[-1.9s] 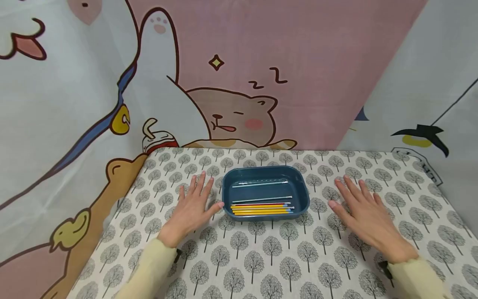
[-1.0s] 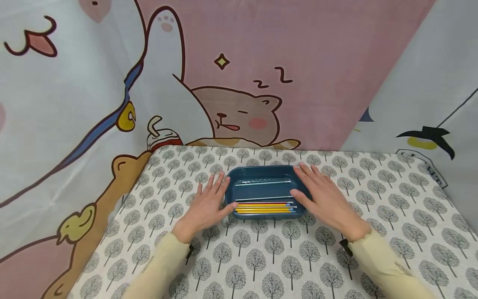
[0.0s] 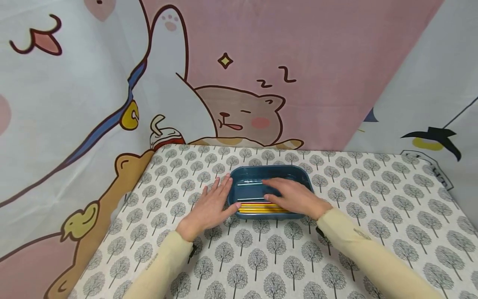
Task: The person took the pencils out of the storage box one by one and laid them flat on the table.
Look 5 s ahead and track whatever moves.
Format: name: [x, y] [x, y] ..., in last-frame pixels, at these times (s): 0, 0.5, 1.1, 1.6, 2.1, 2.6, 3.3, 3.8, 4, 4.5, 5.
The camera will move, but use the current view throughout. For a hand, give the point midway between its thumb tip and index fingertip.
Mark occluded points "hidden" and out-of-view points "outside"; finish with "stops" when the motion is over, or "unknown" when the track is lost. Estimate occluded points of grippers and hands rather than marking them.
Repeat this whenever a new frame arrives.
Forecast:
light teal pencil: [258, 199] [258, 199] [265, 200] [267, 198] [274, 189] [287, 186] [322, 186] [337, 186] [340, 188] [345, 189] [345, 194]
right hand: [268, 190] [266, 199] [268, 201] [270, 199] [277, 190] [294, 188] [329, 188] [344, 189] [347, 191] [351, 191] [345, 196]

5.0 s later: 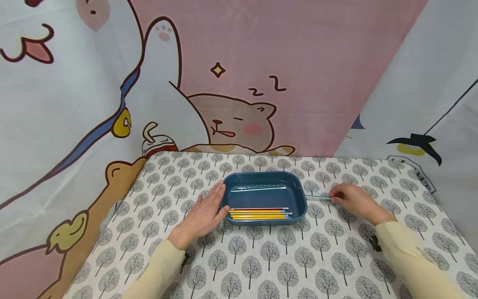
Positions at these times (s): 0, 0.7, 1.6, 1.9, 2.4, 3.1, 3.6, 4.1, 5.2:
light teal pencil: [258, 189] [258, 189] [258, 189] [258, 189] [258, 189] [258, 189] [258, 189] [258, 193] [263, 202]
right hand: [336, 200] [336, 202] [339, 197] [336, 185] [313, 181] [270, 190] [262, 194] [264, 195] [268, 202]

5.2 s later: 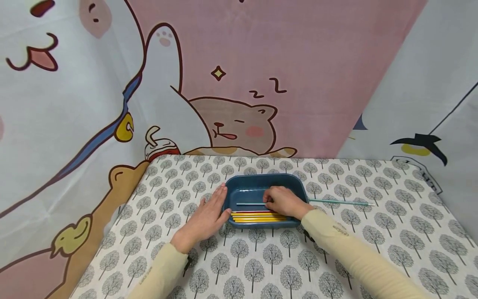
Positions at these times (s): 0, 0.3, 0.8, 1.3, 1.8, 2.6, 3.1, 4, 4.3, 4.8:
light teal pencil: [265, 204] [264, 202] [266, 190] [278, 188] [301, 190] [332, 195] [342, 200] [341, 206] stops
right hand: [270, 205] [270, 202] [275, 193] [290, 191] [313, 192] [343, 198] [351, 202] [350, 209] stops

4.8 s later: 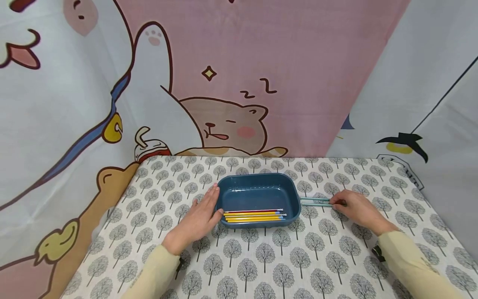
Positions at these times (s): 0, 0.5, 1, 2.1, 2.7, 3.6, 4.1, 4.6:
right hand: [338, 207] [338, 207] [339, 207] [320, 188] [284, 188] [255, 197] [252, 206] [253, 210]

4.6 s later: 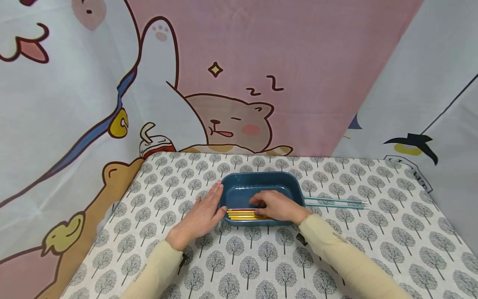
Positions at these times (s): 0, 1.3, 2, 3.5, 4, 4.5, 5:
red pencil: [255, 209] [257, 211] [260, 206] [287, 189] [305, 191] [319, 195] [332, 199]
right hand: [257, 208] [261, 212] [262, 207] [294, 191] [312, 193] [326, 197] [336, 202]

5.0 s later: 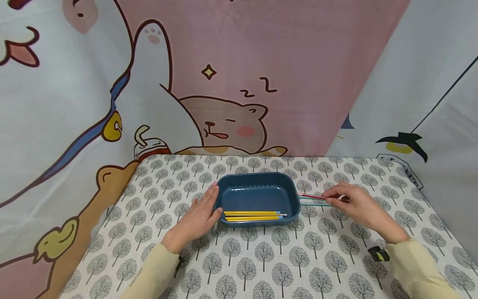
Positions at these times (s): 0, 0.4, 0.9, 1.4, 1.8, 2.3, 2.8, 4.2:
red pencil: [326, 198] [330, 203] [334, 208] [334, 211] [335, 212] [334, 212] [334, 213] [325, 214]
right hand: [330, 201] [335, 205] [339, 210] [336, 212] [335, 213] [334, 214] [335, 215] [321, 194]

